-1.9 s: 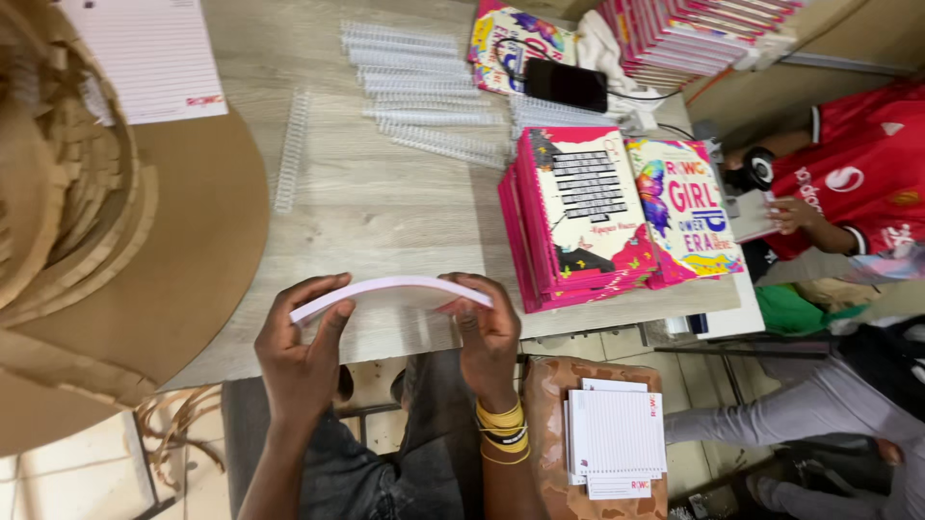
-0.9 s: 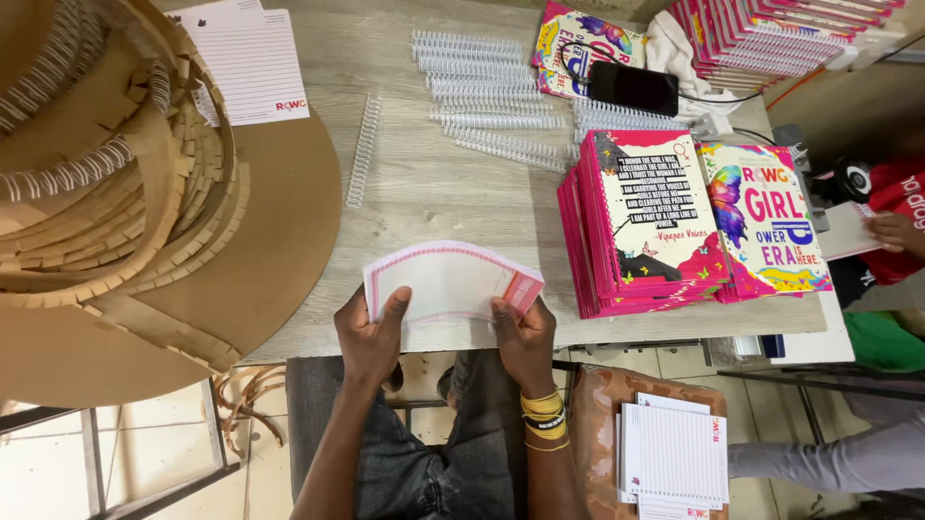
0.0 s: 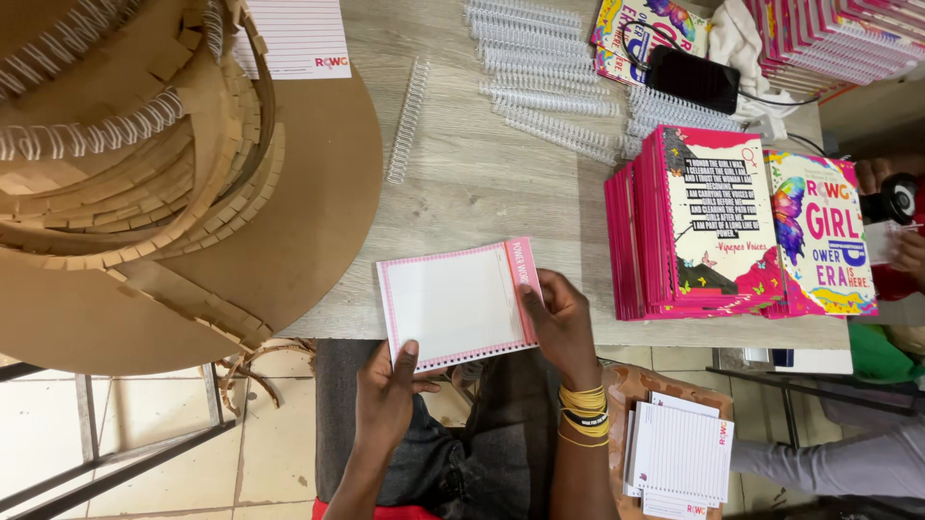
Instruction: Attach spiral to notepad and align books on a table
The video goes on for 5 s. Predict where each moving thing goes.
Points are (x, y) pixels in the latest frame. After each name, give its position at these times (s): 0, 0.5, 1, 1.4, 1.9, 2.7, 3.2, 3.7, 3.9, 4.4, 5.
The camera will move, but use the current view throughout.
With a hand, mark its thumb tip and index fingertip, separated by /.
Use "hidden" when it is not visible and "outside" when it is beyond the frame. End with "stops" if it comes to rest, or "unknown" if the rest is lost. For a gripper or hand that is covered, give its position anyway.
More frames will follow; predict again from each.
pink-bordered notepad page stack: (460, 305) (442, 313) (450, 313) (466, 315) (466, 314) (467, 315) (466, 315) (474, 311) (472, 310) (467, 301) (467, 303)
white wire spiral: (408, 120) (403, 105) (536, 268) (496, 394) (480, 392) (493, 378) (490, 370) (496, 364) (496, 364) (469, 364) (471, 364)
left hand: (416, 353)/(421, 333) (419, 357)/(435, 352) (420, 356)/(437, 355) (420, 362)/(431, 347) (420, 361)/(431, 349) (441, 386)/(433, 351) (442, 375)/(434, 366) (446, 381)/(443, 380) (445, 378)/(440, 389) (424, 360)/(421, 373) (424, 366)/(422, 376)
right hand: (525, 296)/(520, 286) (372, 133)/(410, 150) (491, 305)/(494, 328) (457, 413)/(448, 426) (441, 403)/(448, 407) (452, 397)/(479, 432) (457, 380)/(451, 401) (465, 375)/(467, 407) (462, 367)/(472, 405) (523, 358)/(518, 368) (536, 341)/(530, 392)

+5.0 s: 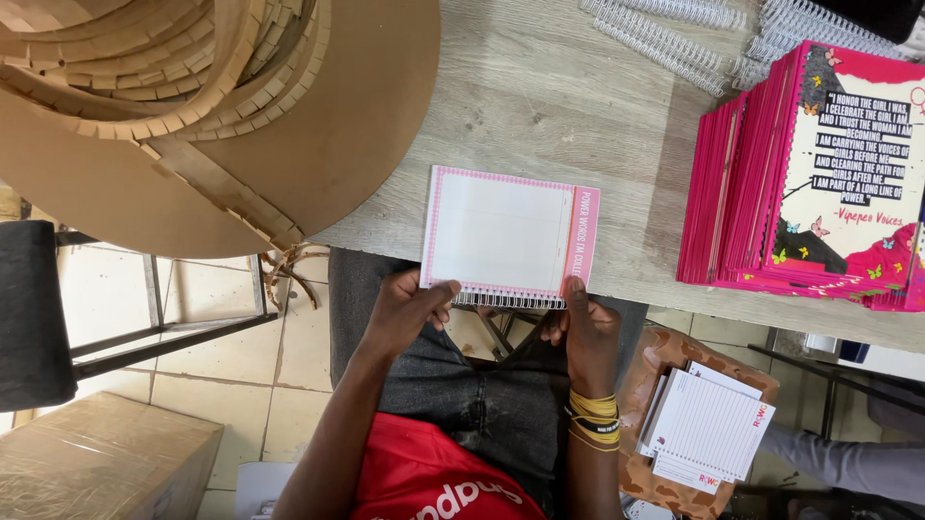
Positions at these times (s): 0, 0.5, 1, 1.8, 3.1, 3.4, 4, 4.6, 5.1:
pink-bordered notepad page stack: (512, 235) (507, 235) (506, 232) (570, 277) (496, 187) (513, 198) stops
white wire spiral: (504, 300) (504, 295) (503, 296) (643, 313) (484, 258) (519, 265) stops
pink quote back cover: (856, 162) (856, 162) (856, 162) (856, 162) (856, 162) (856, 162) (856, 162) (863, 169) (889, 143)
left hand: (455, 295)/(452, 304) (448, 291)/(439, 319) (461, 287)/(459, 305) (494, 336)/(453, 262) (447, 309)/(453, 303) (471, 327)/(473, 321) (701, 354)/(706, 347) (778, 267)/(807, 262) (754, 205)/(787, 200)
right hand: (580, 288)/(563, 339) (585, 286)/(563, 339) (576, 288)/(548, 333) (596, 325)/(595, 313) (486, 261)/(472, 237) (630, 284)/(623, 267) (922, 314)/outside (907, 332)/(913, 325) (902, 368)/(904, 369)

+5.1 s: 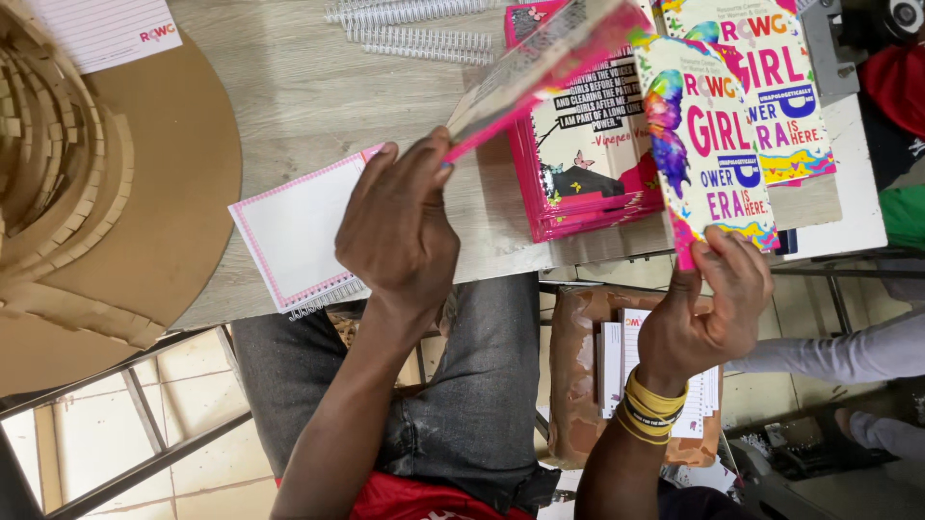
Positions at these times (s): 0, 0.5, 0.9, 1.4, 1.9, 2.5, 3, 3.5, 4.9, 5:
pink-bordered notepad page stack: (306, 235) (306, 235) (306, 235) (306, 235) (306, 235) (306, 235) (306, 235) (306, 235) (348, 241) (365, 256)
white wire spiral: (335, 296) (335, 296) (335, 296) (335, 296) (335, 296) (335, 296) (335, 296) hidden (394, 284) (421, 294)
butterfly Girl Power front cover: (705, 144) (725, 191) (817, 202) (798, 239) (614, 279) (598, 206) (523, 230) (339, 268) (472, 161) (491, 158)
pink quote back cover: (546, 69) (540, 32) (596, 127) (586, 62) (615, 160) (601, 183) (539, 240) (384, 264) (535, 163) (546, 161)
left hand: (433, 168)/(439, 155) (441, 126)/(449, 127) (562, 236)/(560, 237) (499, 172)/(517, 157) (567, 242)/(574, 236) (553, 289)/(557, 289) (444, 282)/(449, 246) (298, 282)/(325, 247) (337, 323)/(352, 349) (383, 350)/(393, 368)
right hand: (699, 257)/(698, 257) (768, 305)/(779, 309) (839, 348)/(837, 361) (832, 396)/(858, 400) (581, 311)/(577, 317) (700, 301)/(668, 271) (582, 333)/(582, 316) (489, 341)/(500, 375) (488, 226)/(518, 178) (502, 233)/(527, 193)

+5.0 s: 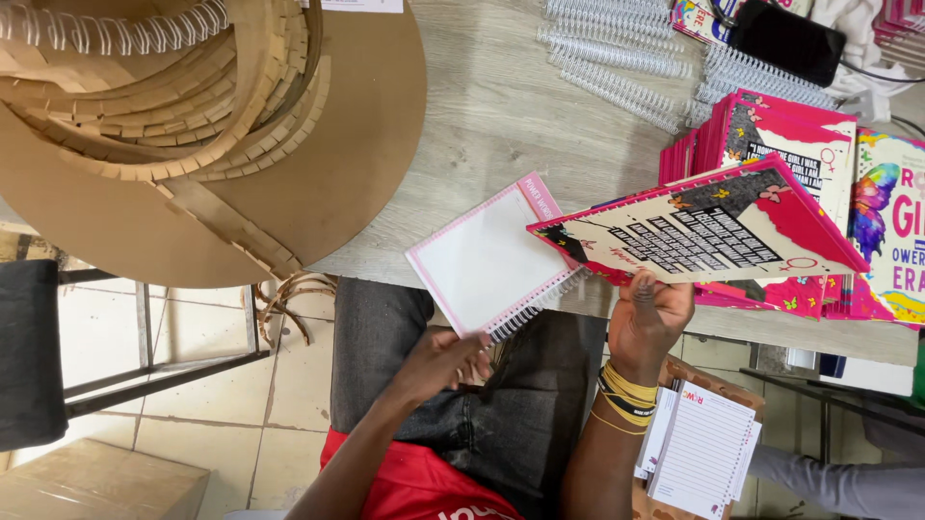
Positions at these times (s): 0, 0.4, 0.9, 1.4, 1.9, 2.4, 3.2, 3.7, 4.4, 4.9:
pink-bordered notepad page stack: (491, 256) (439, 212) (404, 237) (411, 237) (416, 239) (416, 243) (498, 263) (525, 301) (571, 382) outside
white wire spiral: (529, 308) (509, 248) (468, 239) (470, 242) (476, 247) (480, 251) (561, 325) (591, 332) (641, 391) (838, 355)
pink quote back cover: (701, 231) (691, 230) (570, 242) (549, 245) (542, 255) (539, 258) hidden hidden hidden hidden
left hand: (484, 348)/(487, 368) (463, 317)/(471, 328) (460, 313)/(468, 330) (463, 322)/(467, 329) (466, 326)/(467, 327) (470, 319)/(474, 325) (506, 378)/(496, 327) (435, 327)/(428, 286) (506, 382)/(519, 365) (502, 354)/(513, 342)
right hand: (645, 283)/(676, 254) (648, 285)/(682, 244) (598, 292)/(592, 274) (582, 295)/(572, 286) (574, 299)/(569, 299) (576, 307)/(597, 269) (515, 349)/(526, 380) (554, 373)/(554, 385) (605, 417)/(608, 419) outside

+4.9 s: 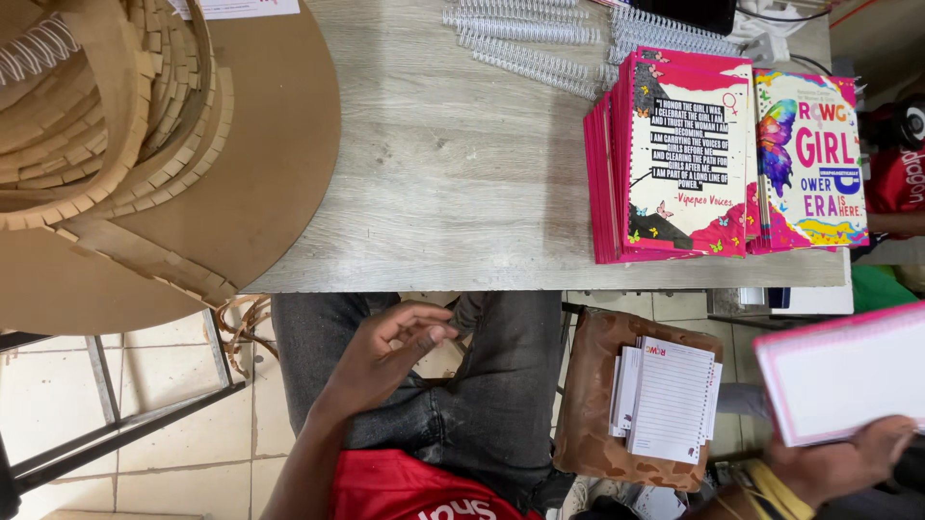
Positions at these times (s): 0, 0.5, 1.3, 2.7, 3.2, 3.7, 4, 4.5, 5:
pink-bordered notepad page stack: (853, 373) (832, 262) (811, 272) stops
white wire spiral: (754, 282) (897, 226) (851, 268) stops
pink-bordered notepad page stack: (671, 399) (671, 399) (674, 396) (465, 257) (446, 309) (484, 225) (480, 212) (442, 248) (460, 208)
left hand: (443, 341)/(455, 326) (438, 323)/(448, 316) (458, 325)/(468, 320) (405, 310)/(458, 323) (415, 310)/(434, 300) (417, 239)/(426, 210) (418, 245)/(429, 228) (461, 328)/(452, 271) (397, 219)/(407, 207)
right hand: (897, 426)/(874, 388) (883, 241)/(886, 227) (638, 347)/(684, 351) (558, 345)/(555, 341) (554, 315)/(528, 307) (515, 258)/(531, 216) (503, 257)/(498, 230) (511, 257)/(500, 234) (538, 239)/(532, 218)

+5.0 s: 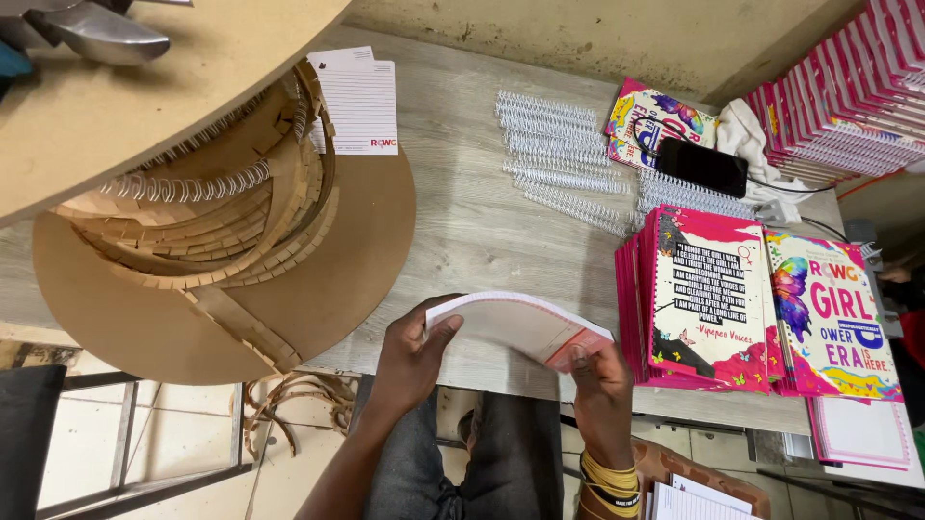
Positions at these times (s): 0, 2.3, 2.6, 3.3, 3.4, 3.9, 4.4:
pink-bordered notepad page stack: (517, 324) hidden hidden (488, 352) (493, 349) stops
white wire spiral: hidden (566, 164) (508, 239) (475, 244) (484, 240) (520, 415) (507, 417)
white wire spiral: hidden (563, 147) (515, 218) (470, 180) stops
right hand: (577, 358)/(571, 339) (571, 219)/(581, 208) (570, 236)/(563, 224) (496, 273)/(515, 271) (495, 275)/(515, 281) (488, 434)/(499, 459) (473, 435)/(490, 463)

